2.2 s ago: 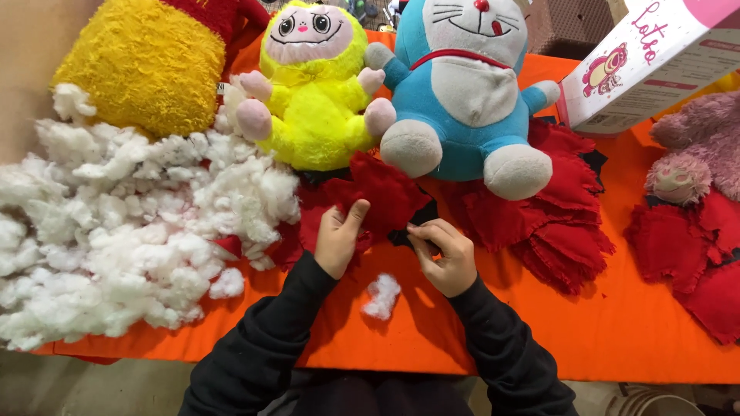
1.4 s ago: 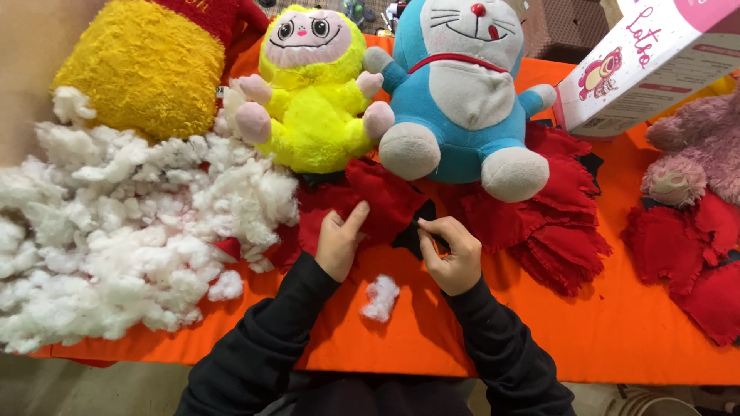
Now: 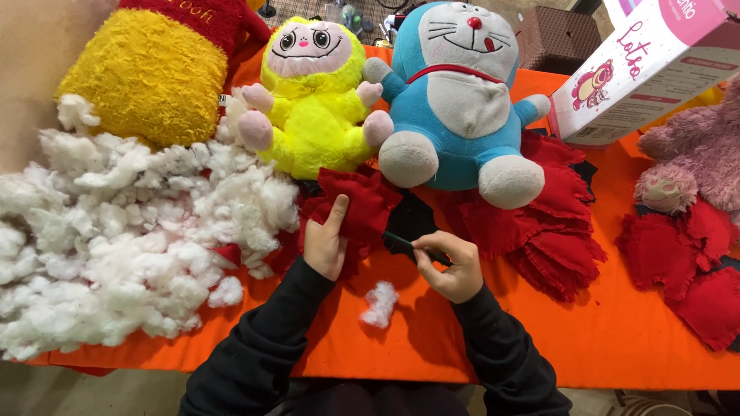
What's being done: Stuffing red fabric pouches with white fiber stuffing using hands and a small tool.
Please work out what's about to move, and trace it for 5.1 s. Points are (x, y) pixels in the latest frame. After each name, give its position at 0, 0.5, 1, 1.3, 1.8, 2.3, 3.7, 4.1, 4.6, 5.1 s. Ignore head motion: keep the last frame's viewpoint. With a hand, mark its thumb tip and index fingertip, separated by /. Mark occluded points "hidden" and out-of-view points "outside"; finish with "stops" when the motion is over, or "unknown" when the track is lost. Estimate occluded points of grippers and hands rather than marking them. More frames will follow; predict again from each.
red fabric pouch: (356, 205) (367, 210) (384, 218) (378, 219) (379, 221) (383, 229) (379, 227) (386, 232) (384, 231) (377, 229)
left hand: (343, 205)/(346, 208) (348, 224)/(346, 223) (388, 218)/(371, 211) (364, 204)/(361, 200) (369, 203)/(369, 198) (361, 205)/(367, 210) (361, 203)/(363, 211) (372, 208)/(373, 214) (370, 210)/(372, 215) (365, 206)/(364, 214)

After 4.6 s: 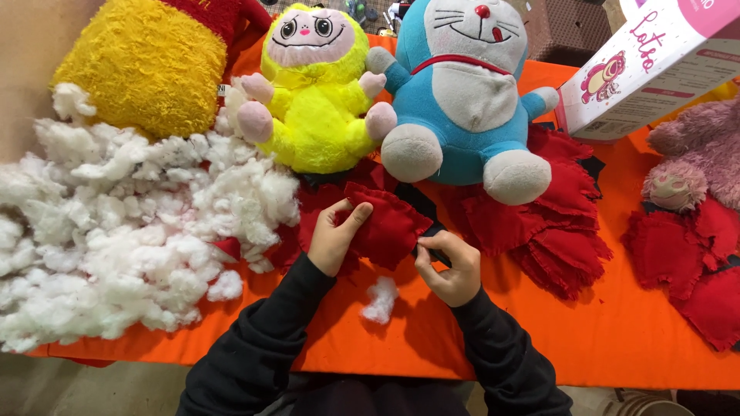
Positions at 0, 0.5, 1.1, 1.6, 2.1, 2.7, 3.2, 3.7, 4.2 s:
red fabric pouch: (385, 225) (377, 224) (366, 192) (387, 203) (385, 203) (376, 197) (373, 195) (382, 204) (385, 208)
left hand: (371, 204)/(372, 209) (366, 201)/(365, 208) (352, 189)/(355, 187) (371, 207)/(372, 205) (373, 207)/(374, 206) (357, 197)/(365, 200) (355, 191)/(365, 196) (365, 200)/(368, 208) (363, 211)/(365, 216)
right hand: (421, 247)/(418, 241) (421, 251)/(416, 246) (438, 241)/(432, 237) (428, 243)/(425, 239) (429, 241)/(424, 239) (435, 238)/(429, 236) (436, 239)/(430, 236) (436, 241)/(432, 241) (432, 246)/(429, 245)

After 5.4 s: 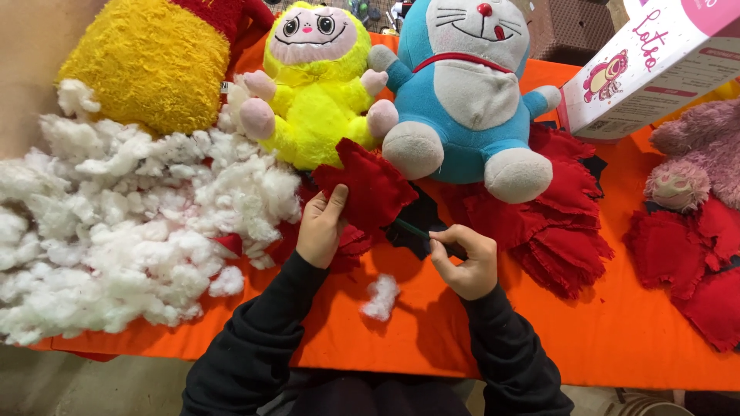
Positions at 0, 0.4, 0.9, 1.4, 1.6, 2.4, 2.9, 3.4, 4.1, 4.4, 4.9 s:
red fabric pouch: (365, 187) (370, 189) (390, 208) (384, 199) (387, 203) (388, 207) (377, 195) (366, 191) (377, 203) (367, 207) (380, 205)
left hand: (347, 181)/(360, 191) (348, 183)/(361, 193) (366, 210)/(369, 218) (361, 198)/(367, 210) (369, 199)/(373, 208) (359, 210)/(362, 216) (355, 192)/(361, 187) (342, 189)/(350, 187) (365, 199)/(359, 197) (361, 190)/(360, 183) (363, 202)/(364, 195)

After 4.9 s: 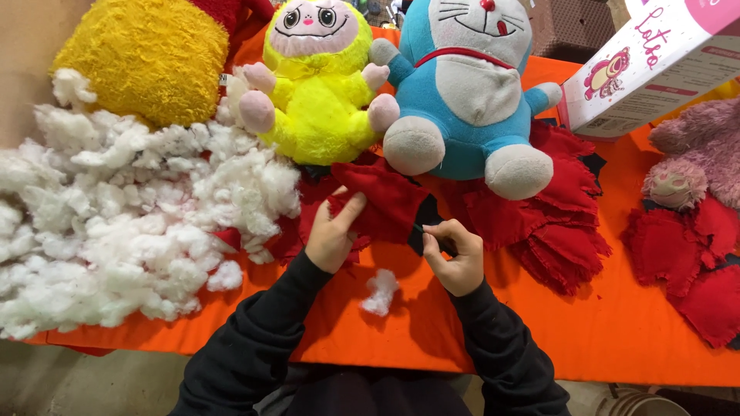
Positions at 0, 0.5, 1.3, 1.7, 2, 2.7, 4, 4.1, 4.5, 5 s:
red fabric pouch: (379, 201) (374, 201) (376, 212) (381, 212) (375, 213) (371, 202) (360, 204) (370, 213) (415, 228) (407, 219)
left hand: (362, 197)/(363, 191) (363, 188)/(364, 179) (359, 186)/(364, 189) (359, 195)/(361, 204) (354, 184)/(362, 196) (368, 188)/(370, 179) (360, 189)/(357, 177) (375, 200)/(374, 187) (411, 242)/(408, 223) (404, 223)/(400, 225)
right hand: (428, 235)/(424, 230) (438, 232)/(434, 229) (428, 236)/(424, 233) (424, 237)/(420, 232) (428, 237)/(424, 232) (427, 238)/(421, 232) (429, 226)/(435, 205) (409, 246)/(416, 212) (441, 216)/(438, 215) (403, 235)/(406, 223)

